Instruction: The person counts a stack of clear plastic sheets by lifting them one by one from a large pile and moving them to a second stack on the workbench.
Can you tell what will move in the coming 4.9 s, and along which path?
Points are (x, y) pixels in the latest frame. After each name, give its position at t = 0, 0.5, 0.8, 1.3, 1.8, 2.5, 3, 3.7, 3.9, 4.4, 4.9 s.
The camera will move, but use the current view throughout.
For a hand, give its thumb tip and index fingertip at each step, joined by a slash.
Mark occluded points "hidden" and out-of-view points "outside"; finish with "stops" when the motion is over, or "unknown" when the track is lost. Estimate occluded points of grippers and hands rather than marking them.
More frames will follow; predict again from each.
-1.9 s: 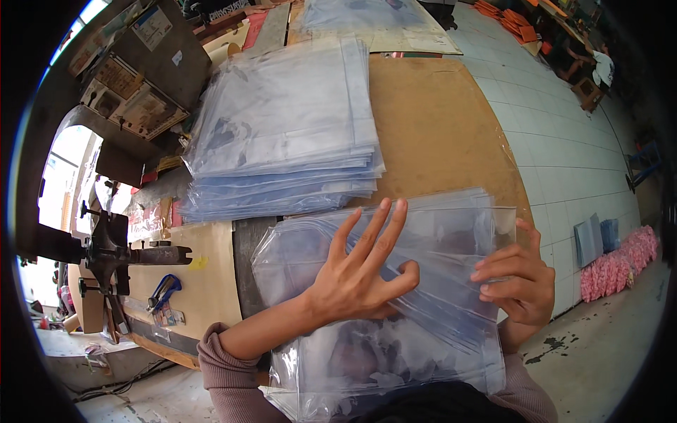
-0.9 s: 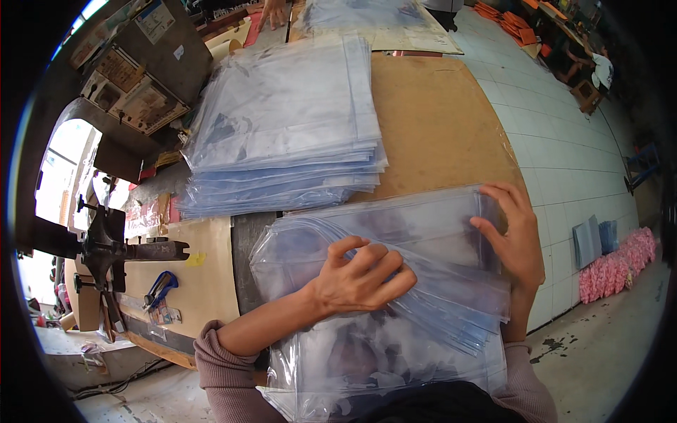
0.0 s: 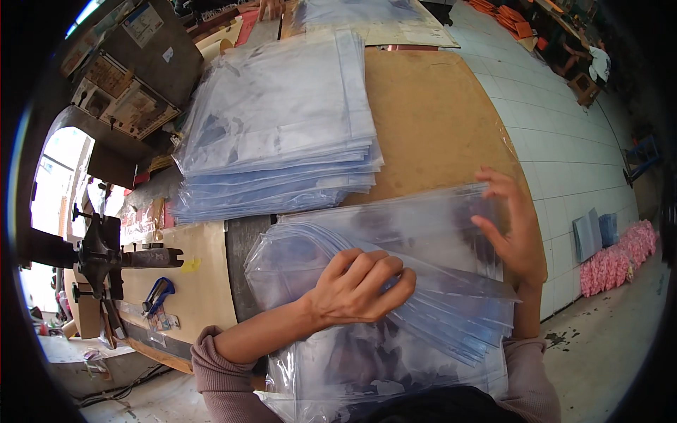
stack of clear plastic sheets: (379, 315) (382, 315) (382, 313) (379, 314) (378, 312) (380, 310) (381, 310) (380, 313) (382, 315) (381, 314) (355, 349)
clear plastic sheet: hidden hidden hidden hidden hidden hidden hidden hidden hidden (463, 213) (524, 134)
left hand: (389, 276)/(407, 271) (391, 281)/(404, 291) (392, 278)/(409, 263) (399, 289)/(394, 280) (394, 281)/(388, 286) (400, 287)/(401, 279) (400, 286)/(405, 270) (391, 284)/(395, 282) (393, 284)/(396, 284) (404, 277)/(406, 253) (364, 307)/(364, 306)
right hand: (477, 215)/(485, 192) (529, 190)/(514, 177) (520, 302)/(482, 295) (479, 226)/(487, 206) (526, 248)/(494, 222) (496, 210)/(506, 199) (522, 279)/(531, 263) (483, 232)/(487, 228) (481, 250)/(493, 249) (480, 229)/(481, 204) (615, 167)/(601, 146)

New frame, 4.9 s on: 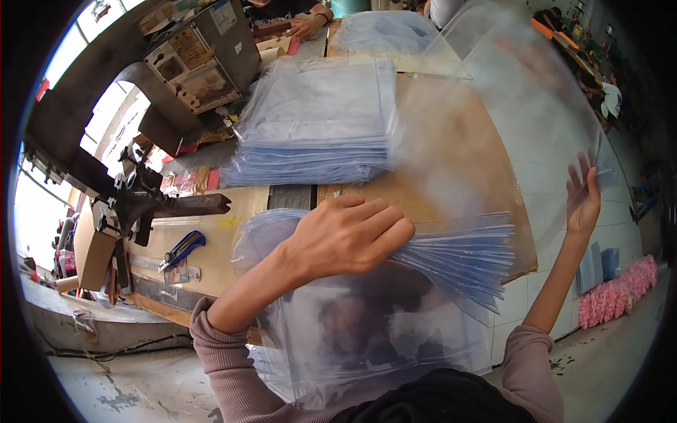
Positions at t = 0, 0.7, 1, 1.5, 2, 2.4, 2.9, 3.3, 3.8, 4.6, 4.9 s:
stack of clear plastic sheets: (370, 291) (370, 285) (383, 285) (377, 243) (374, 165) (371, 183) (383, 290) (371, 279) (379, 277) (400, 277) (404, 267)
clear plastic sheet: (502, 132) (451, 121) stops
left hand: (384, 242)/(386, 234) (287, 229)/(265, 192) (301, 294)/(270, 260) (268, 263)/(262, 246) (230, 193)/(223, 165) (305, 26)/(275, 26) (391, 185)/(375, 158) (184, 211)/(202, 186) (261, 325)/(282, 299) (300, 329)/(296, 286) (305, 314)/(315, 284)
right hand: (593, 167)/(582, 155) (522, 168)/(506, 169) (474, 240)/(466, 222) (480, 226)/(482, 194) (485, 243)/(483, 211) (447, 258)/(455, 230) (397, 367)/(389, 349) (390, 379)/(382, 365) (393, 394)/(387, 378) (525, 287)/(499, 281) (493, 297)/(481, 285)

